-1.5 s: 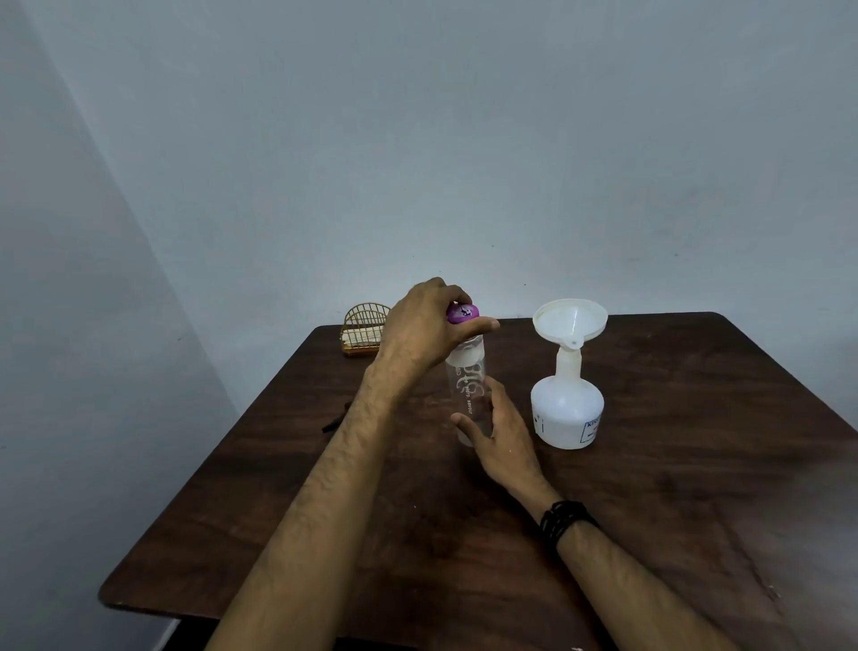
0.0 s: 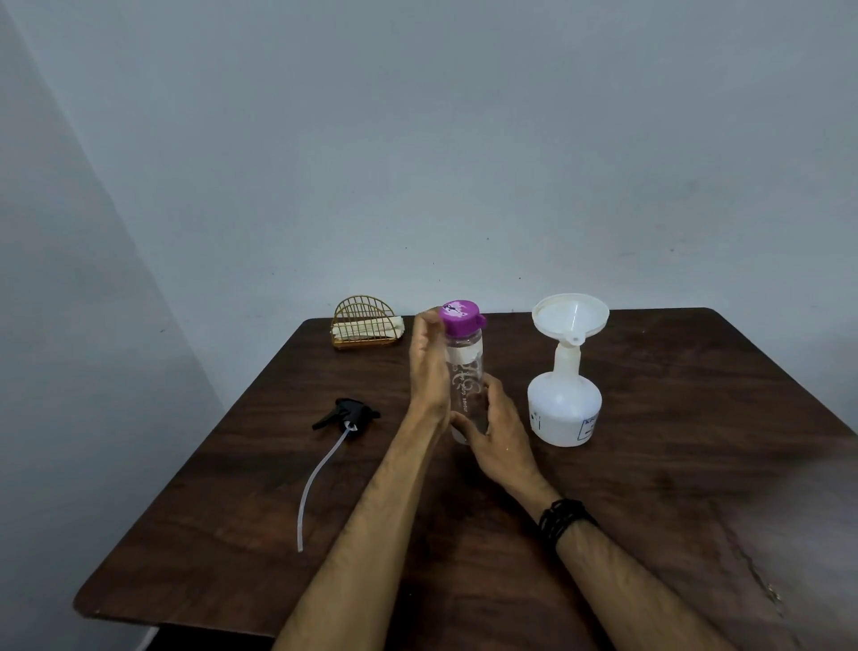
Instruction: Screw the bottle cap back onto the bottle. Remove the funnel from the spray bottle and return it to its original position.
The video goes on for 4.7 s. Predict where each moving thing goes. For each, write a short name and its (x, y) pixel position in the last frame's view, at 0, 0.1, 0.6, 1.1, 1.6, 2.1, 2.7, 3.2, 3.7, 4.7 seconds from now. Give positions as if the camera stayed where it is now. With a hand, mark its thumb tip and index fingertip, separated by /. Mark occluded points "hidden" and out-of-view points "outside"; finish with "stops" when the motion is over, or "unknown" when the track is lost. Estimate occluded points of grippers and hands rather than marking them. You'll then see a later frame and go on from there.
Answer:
purple bottle cap: (461, 317) (459, 317) (461, 318) (463, 316) (476, 313) (478, 311) (477, 312) (519, 344) (693, 356) (665, 234)
clear water bottle: (465, 380) (468, 380) (465, 379) (467, 378) (477, 376) (480, 373) (478, 372) (514, 405) (661, 421) (650, 287)
white plastic funnel: (570, 319) (570, 319) (570, 319) (570, 319) (570, 319) (568, 320) (626, 295) (644, 441) (718, 435) (690, 327)
left hand: (446, 310)/(456, 314) (481, 314)/(466, 312) (441, 310)/(462, 312) (447, 316)/(455, 315) (496, 362)/(459, 337) (506, 409)/(482, 385) (505, 409)/(481, 388) (539, 447)/(510, 422) (667, 474)/(622, 435) (652, 335)/(616, 323)
right hand: (445, 410)/(473, 371) (446, 410)/(473, 372) (445, 410)/(474, 374) (446, 408)/(473, 372) (494, 408)/(515, 378) (551, 352)/(584, 332) (630, 313)/(650, 304) (638, 412)/(658, 422) (709, 411)/(719, 415) (685, 319)/(690, 324)

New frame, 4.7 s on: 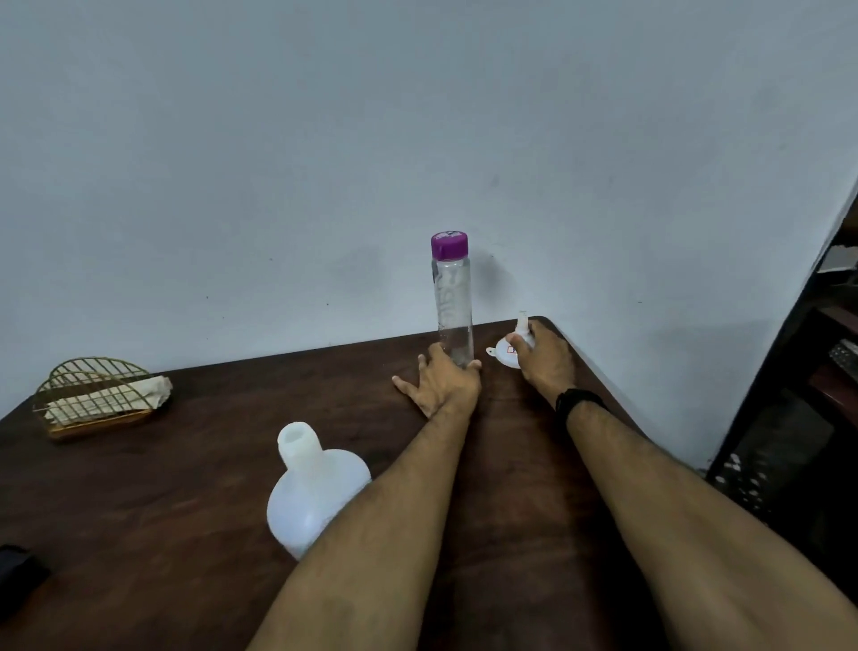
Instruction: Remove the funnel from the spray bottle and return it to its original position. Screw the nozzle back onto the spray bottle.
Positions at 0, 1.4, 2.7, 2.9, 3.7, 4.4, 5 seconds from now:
white spray bottle: (315, 493) (315, 493) (278, 526) (276, 529) (274, 542) stops
black spray nozzle with tube: (16, 575) (16, 575) (102, 318) (97, 256) (147, 158) (178, 202) (264, 373)
left hand: (476, 360)/(442, 348) (308, 625)/(326, 586) (82, 374)/(92, 356) (78, 318)/(106, 299) (124, 223)/(133, 194) (156, 263)/(171, 242) (263, 425)/(260, 398)
right hand: (510, 336)/(519, 340) (368, 437)/(366, 427) (264, 472)/(297, 475) (262, 478)/(300, 457) (238, 409)/(235, 391) (246, 428)/(238, 418) (239, 459)/(241, 445)

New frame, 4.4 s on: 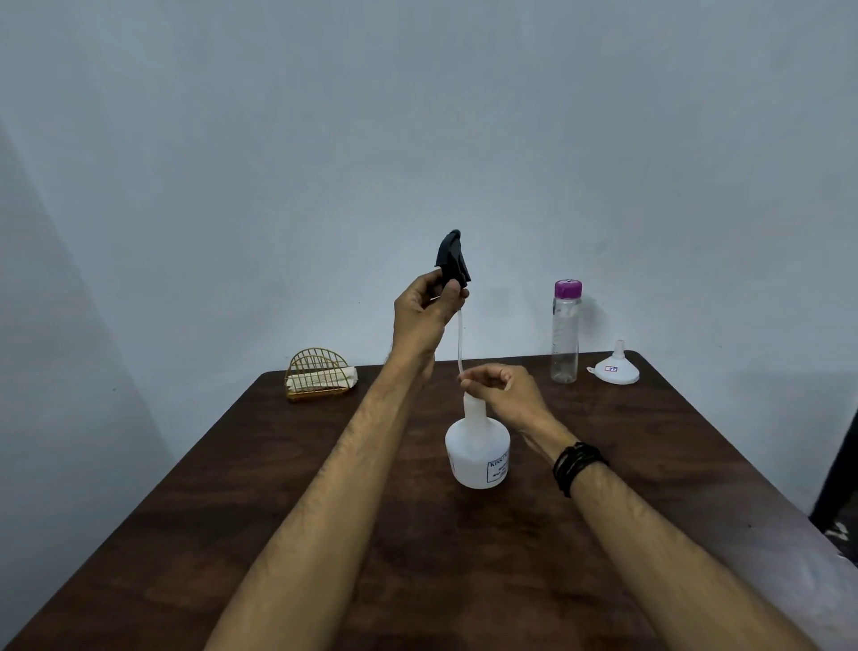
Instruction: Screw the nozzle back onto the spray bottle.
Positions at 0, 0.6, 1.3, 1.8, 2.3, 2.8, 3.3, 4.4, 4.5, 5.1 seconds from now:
white spray bottle: (477, 448) (477, 451) (477, 454) (478, 454) (477, 455) (477, 454) (477, 455) (472, 467) (476, 468) (534, 492)
black spray nozzle with tube: (452, 259) (465, 356) (468, 371) (480, 369) (485, 374) (486, 375) (485, 377) (470, 384) (470, 383) (464, 416)
left hand: (455, 287)/(453, 278) (475, 381)/(470, 368) (483, 395)/(468, 383) (482, 393)/(469, 383) (479, 393)/(476, 388) (477, 392)/(479, 389) (478, 392)/(479, 395) (494, 496)/(475, 437) (496, 507)/(477, 439) (558, 486)/(530, 502)
right hand: (462, 383)/(460, 376) (460, 399)/(460, 391) (468, 408)/(462, 404) (466, 410)/(464, 414) (465, 412)/(465, 410) (465, 416)/(465, 414) (462, 425)/(466, 417) (452, 408)/(467, 377) (454, 408)/(458, 379) (462, 442)/(459, 452)

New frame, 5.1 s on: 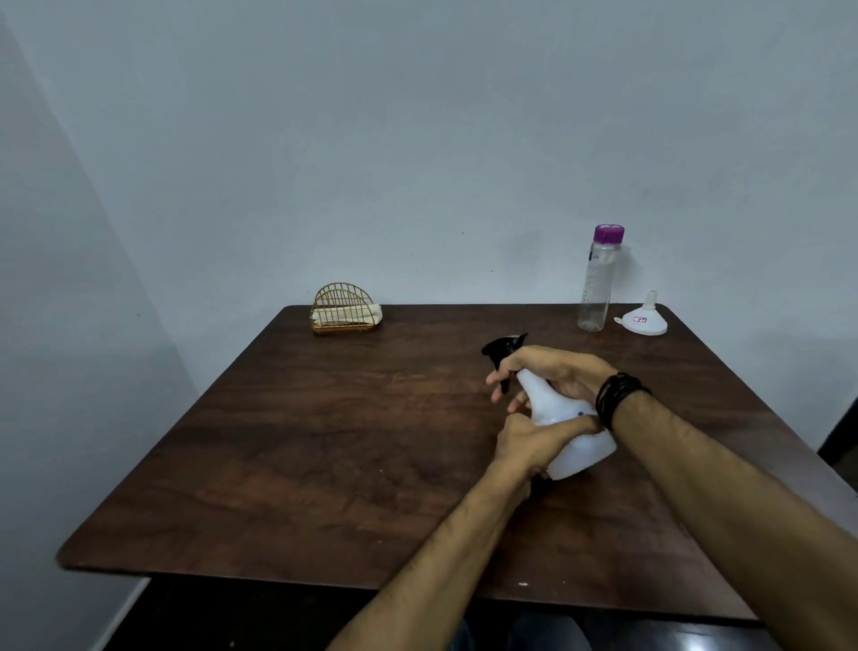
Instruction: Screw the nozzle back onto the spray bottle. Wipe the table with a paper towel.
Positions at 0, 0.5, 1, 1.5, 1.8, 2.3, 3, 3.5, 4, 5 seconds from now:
white spray bottle: (566, 427) (579, 446) (582, 455) (583, 456) (582, 456) (581, 444) (550, 360) (539, 318) (537, 310) (533, 310)
black spray nozzle with tube: (505, 350) (510, 367) (511, 373) (512, 374) (512, 374) (520, 355) (545, 292) (532, 259) stops
left hand: (598, 419)/(560, 436) (613, 429)/(572, 448) (614, 446)/(580, 459) (616, 445)/(582, 461) (612, 447)/(580, 463) (619, 439)/(574, 449) (574, 380)/(532, 346) (560, 336)/(520, 308) (555, 335)/(499, 291) (375, 347)/(354, 334)
right hand: (498, 377)/(491, 387) (503, 393)/(505, 407) (491, 392)/(505, 410) (490, 392)/(504, 411) (491, 391)/(507, 410) (498, 367)/(500, 389) (556, 336)/(550, 341) (546, 350)/(563, 333) (540, 360)/(557, 341) (391, 304)/(392, 299)

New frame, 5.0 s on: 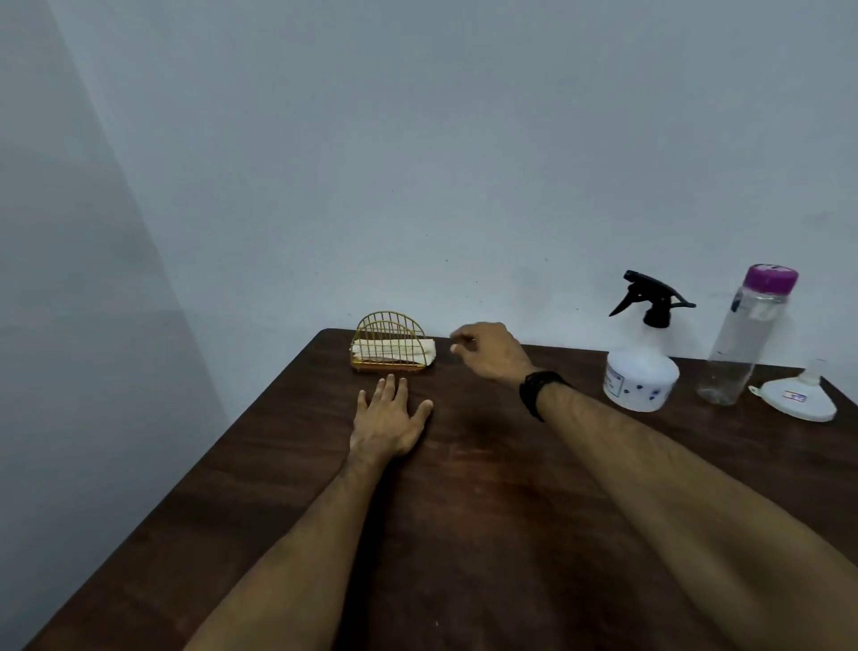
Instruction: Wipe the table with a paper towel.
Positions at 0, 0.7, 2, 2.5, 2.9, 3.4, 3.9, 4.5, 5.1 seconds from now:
white paper towel: hidden (422, 349) (451, 329) (494, 408) (508, 430) (577, 451) (558, 504) (528, 463) (488, 445)
left hand: (428, 399)/(401, 377) (428, 397)/(401, 375) (429, 397)/(401, 375) (479, 368)/(476, 380) (504, 403)/(493, 416) (538, 423)/(515, 425) (457, 468)/(436, 432) (431, 460)/(415, 429) (430, 460)/(416, 428)
right hand: (453, 347)/(453, 339) (425, 336)/(423, 336) (449, 283)/(465, 310) (474, 330)/(511, 358) (513, 374)/(516, 385) (585, 424)/(585, 397) (560, 538)/(547, 485) (562, 458)/(543, 455) (487, 459)/(489, 430)

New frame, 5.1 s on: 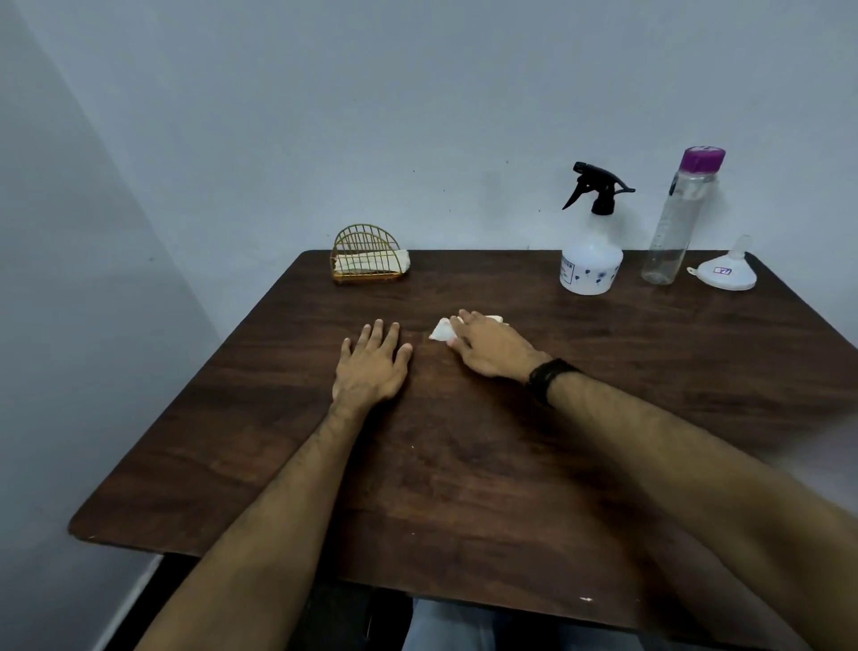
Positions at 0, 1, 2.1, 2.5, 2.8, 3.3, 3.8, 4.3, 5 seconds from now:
white paper towel: (454, 329) (489, 364) (420, 337) (470, 294) (481, 339) (496, 356) (475, 364) (437, 403) (494, 367)
right hand: (454, 338)/(456, 318) (497, 362)/(488, 363) (422, 361)/(411, 325) (470, 314)/(471, 296) (503, 355)/(480, 342) (516, 341)/(498, 340) (462, 369)/(457, 364) (414, 410)/(409, 406) (487, 367)/(477, 369)

